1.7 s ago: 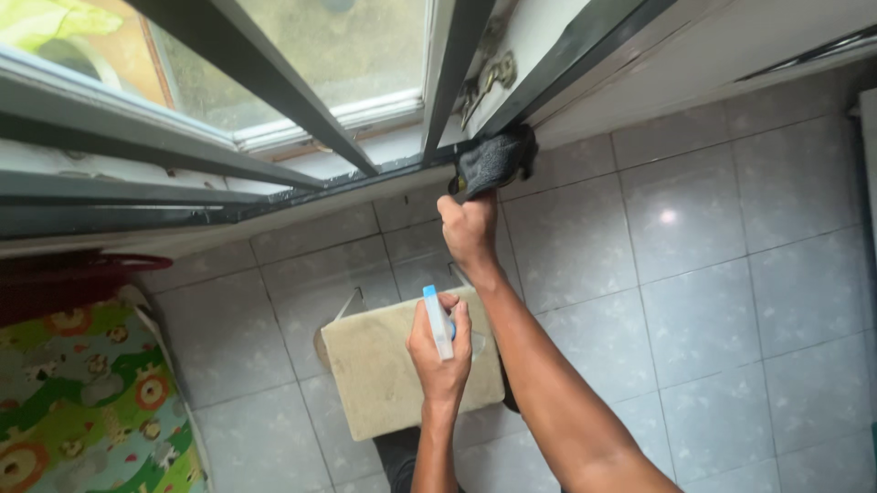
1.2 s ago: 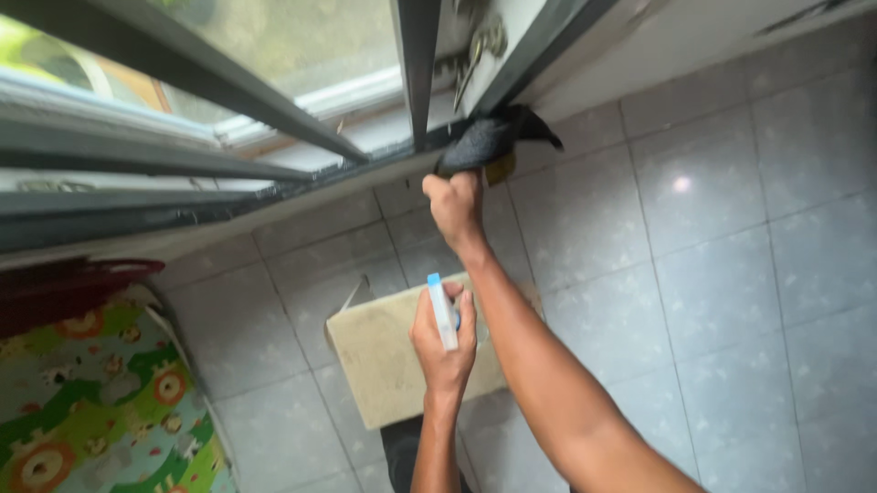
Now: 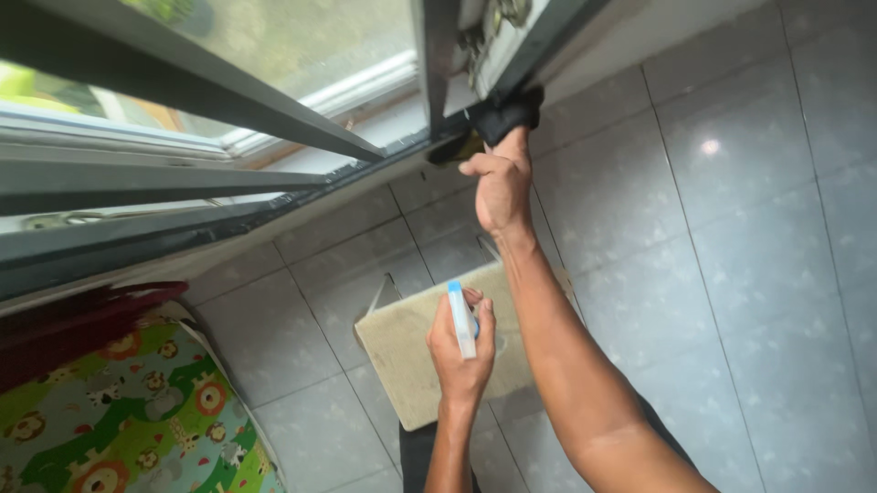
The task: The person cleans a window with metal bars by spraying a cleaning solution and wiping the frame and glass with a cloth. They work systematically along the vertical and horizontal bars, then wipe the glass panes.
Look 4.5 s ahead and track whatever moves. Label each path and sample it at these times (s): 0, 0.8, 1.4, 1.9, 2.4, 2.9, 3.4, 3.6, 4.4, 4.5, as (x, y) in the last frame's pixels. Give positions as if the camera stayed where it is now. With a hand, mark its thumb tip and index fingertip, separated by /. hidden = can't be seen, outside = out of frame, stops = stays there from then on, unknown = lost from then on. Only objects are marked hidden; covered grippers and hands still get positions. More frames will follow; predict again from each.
clear spray bottle with blue nozzle: (465, 323) (458, 330) (429, 344) (412, 343) (386, 343) (374, 346) (368, 352) (365, 354) (358, 342) (355, 353)
yellow and dark gray cleaning cloth: (496, 123) (475, 135) (443, 149) (427, 143) (403, 150) (414, 150) (379, 166) (350, 179) (329, 169) (337, 182)
left hand: (486, 300)/(474, 297) (480, 311)/(470, 308) (453, 320)/(445, 318) (432, 323)/(423, 319) (410, 321)/(401, 320) (391, 323)/(383, 323) (385, 326)/(377, 325) (379, 327)/(371, 326) (373, 325)/(366, 324) (370, 326)/(362, 326)
right hand: (472, 166)/(496, 103) (432, 184)/(454, 125) (402, 202)/(413, 152) (394, 197)/(402, 138) (356, 200)/(367, 155) (365, 188)/(368, 162) (350, 203)/(342, 156) (381, 178)/(385, 148) (330, 192)/(342, 183) (351, 179)/(367, 174)

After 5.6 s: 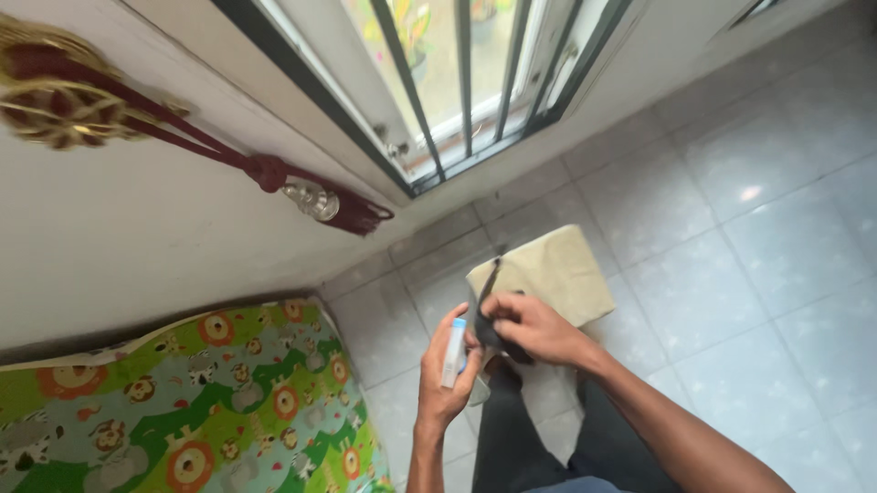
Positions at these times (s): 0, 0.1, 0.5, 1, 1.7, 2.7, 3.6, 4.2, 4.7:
clear spray bottle with blue nozzle: (458, 356) (488, 364) (594, 352) (747, 374) (728, 350) hidden hidden hidden hidden
yellow and dark gray cleaning cloth: (496, 326) (522, 350) (661, 336) (673, 292) (721, 254) hidden hidden hidden hidden
left hand: (479, 353)/(465, 314) (509, 366)/(505, 317) (607, 361)/(605, 333) (760, 382)/(750, 346) (785, 309)/(744, 325) unknown
right hand: (501, 332)/(484, 324) (534, 350)/(512, 341) (694, 351)/(660, 323) (656, 283)/(651, 281) (752, 201)/(686, 181) unknown

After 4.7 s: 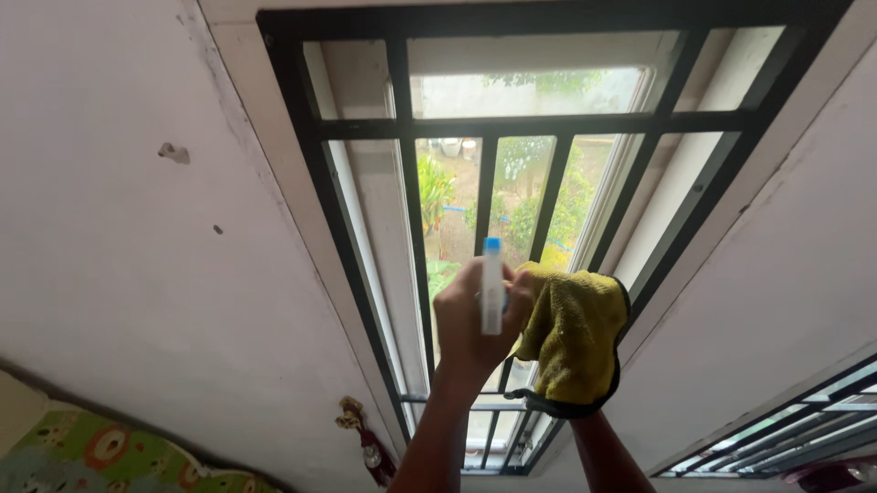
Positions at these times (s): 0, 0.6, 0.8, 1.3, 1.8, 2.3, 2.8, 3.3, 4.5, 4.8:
clear spray bottle with blue nozzle: (492, 297) (443, 331) (439, 337) (474, 342) (516, 339) (483, 361) (491, 377) (470, 390) (459, 397) (477, 396)
yellow and dark gray cleaning cloth: (573, 337) (554, 360) (556, 360) (561, 361) (580, 374) (558, 376) (553, 396) (546, 401) (524, 403) (529, 407)
left hand: (521, 269)/(507, 279) (463, 306)/(452, 325) (456, 317)/(446, 330) (494, 325)/(481, 339) (535, 325)/(520, 330) (499, 346)/(488, 353) (507, 367)/(495, 369) (481, 377)/(474, 381) (472, 390)/(464, 393) (486, 393)/(479, 395)
right hand: (562, 318)/(568, 291) (541, 344)/(554, 314) (545, 350)/(559, 320) (550, 356)/(566, 327) (559, 361)/(577, 333) (541, 374)/(557, 345) (532, 395)/(545, 364) (523, 400)/(536, 369) (505, 411)/(515, 382) (507, 414)/(517, 384)

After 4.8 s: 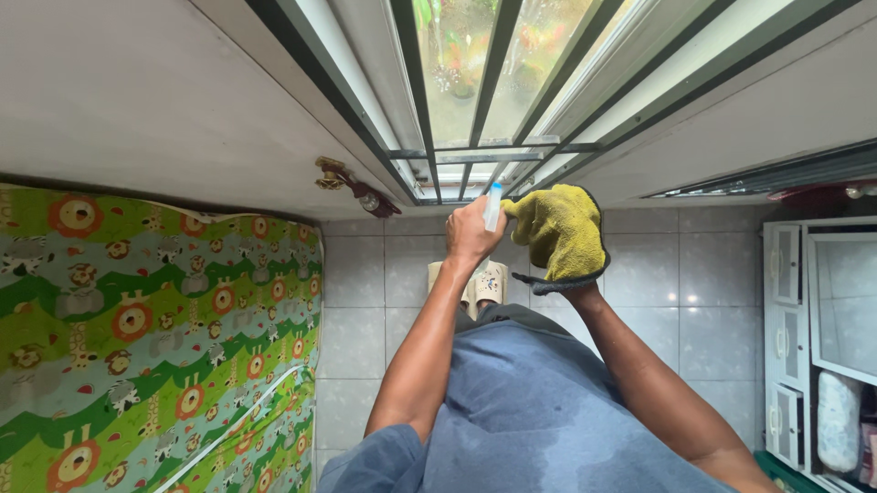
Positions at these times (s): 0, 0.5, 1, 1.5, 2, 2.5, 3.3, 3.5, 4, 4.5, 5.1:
clear spray bottle with blue nozzle: (491, 212) (478, 223) (446, 222) (470, 231) (485, 235) (473, 232) (489, 206) (490, 197) (495, 248) (496, 218) (513, 166)
yellow and dark gray cleaning cloth: (562, 236) (554, 232) (537, 232) (524, 233) (532, 245) (531, 244) (593, 202) (616, 200) (630, 224) (591, 265) (679, 169)
left hand: (502, 209)/(492, 211) (488, 223)/(479, 225) (461, 221)/(449, 224) (482, 233)/(469, 235) (496, 235)/(484, 231) (484, 234)/(470, 234) (515, 182)/(508, 185) (527, 171)/(520, 172) (547, 201)/(546, 209) (541, 222)/(544, 195) (568, 125)/(546, 112)
right hand: (531, 243)/(550, 206) (525, 235)/(532, 225) (510, 237)/(517, 210) (505, 262)/(514, 232) (523, 262)/(522, 245) (517, 267)/(520, 249) (550, 237)/(560, 213) (570, 222)/(585, 193) (616, 220)/(638, 185) (539, 247)/(542, 221) (671, 143)/(688, 94)

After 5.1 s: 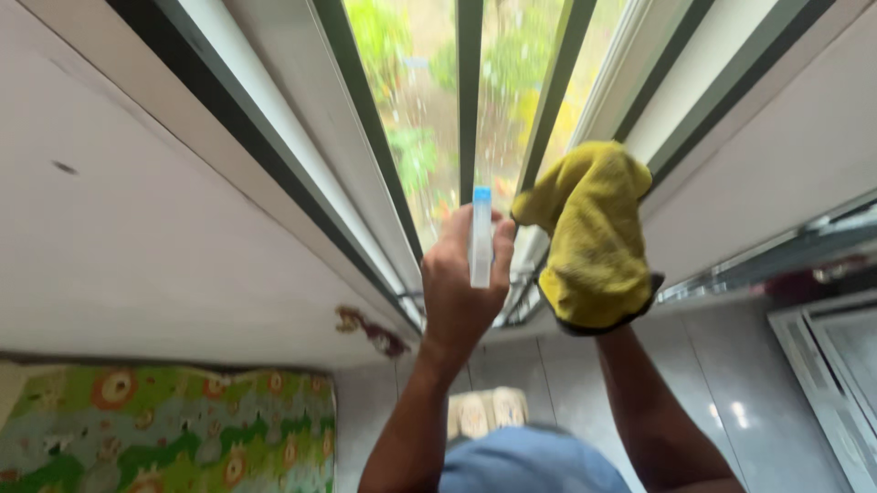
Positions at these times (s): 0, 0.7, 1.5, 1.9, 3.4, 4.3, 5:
clear spray bottle with blue nozzle: (482, 251) (501, 178) (527, 178) (542, 162) (496, 209) (485, 162) (475, 204)
yellow and dark gray cleaning cloth: (595, 236) (575, 189) (590, 100) outside (565, 200) (554, 87) outside
left hand: (507, 223)/(495, 218) (532, 143)/(522, 147) (566, 128)/(552, 133) (586, 99)/(568, 107) (538, 162)/(531, 168) (527, 110)/(516, 105) (530, 146)/(505, 116)
right hand: (583, 221)/(585, 191) (580, 192)/(558, 161) (548, 116)/(579, 58) (554, 43)/(553, 7) (539, 187)/(533, 154) (506, 115)/(483, 102) (515, 64)/(469, 48)

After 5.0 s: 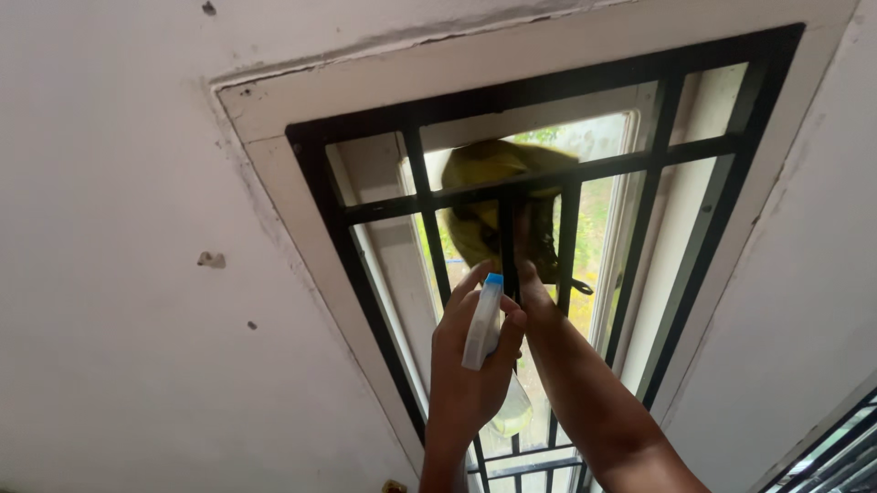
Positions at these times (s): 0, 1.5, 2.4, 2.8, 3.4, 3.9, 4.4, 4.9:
clear spray bottle with blue nozzle: (493, 346) (484, 365) (492, 374) (489, 386) (476, 382) (475, 395) (484, 410) (501, 414)
yellow and dark gray cleaning cloth: (504, 199) (515, 305) (554, 319) (493, 337) (517, 325) (535, 331) (556, 361) (518, 357)
left hand: (523, 311)/(510, 293) (510, 331)/(509, 330) (521, 352)/(520, 351) (513, 355)/(513, 356) (502, 359)/(503, 358) (500, 375)/(499, 375) (510, 403)/(509, 399) (526, 408)/(526, 402)
right hand: (524, 252)/(492, 242) (521, 325)/(501, 313) (510, 336)/(503, 323) (500, 356)/(494, 340) (497, 348)/(494, 329) (504, 340)/(509, 314) (520, 357)/(528, 338) (510, 386)/(517, 363)

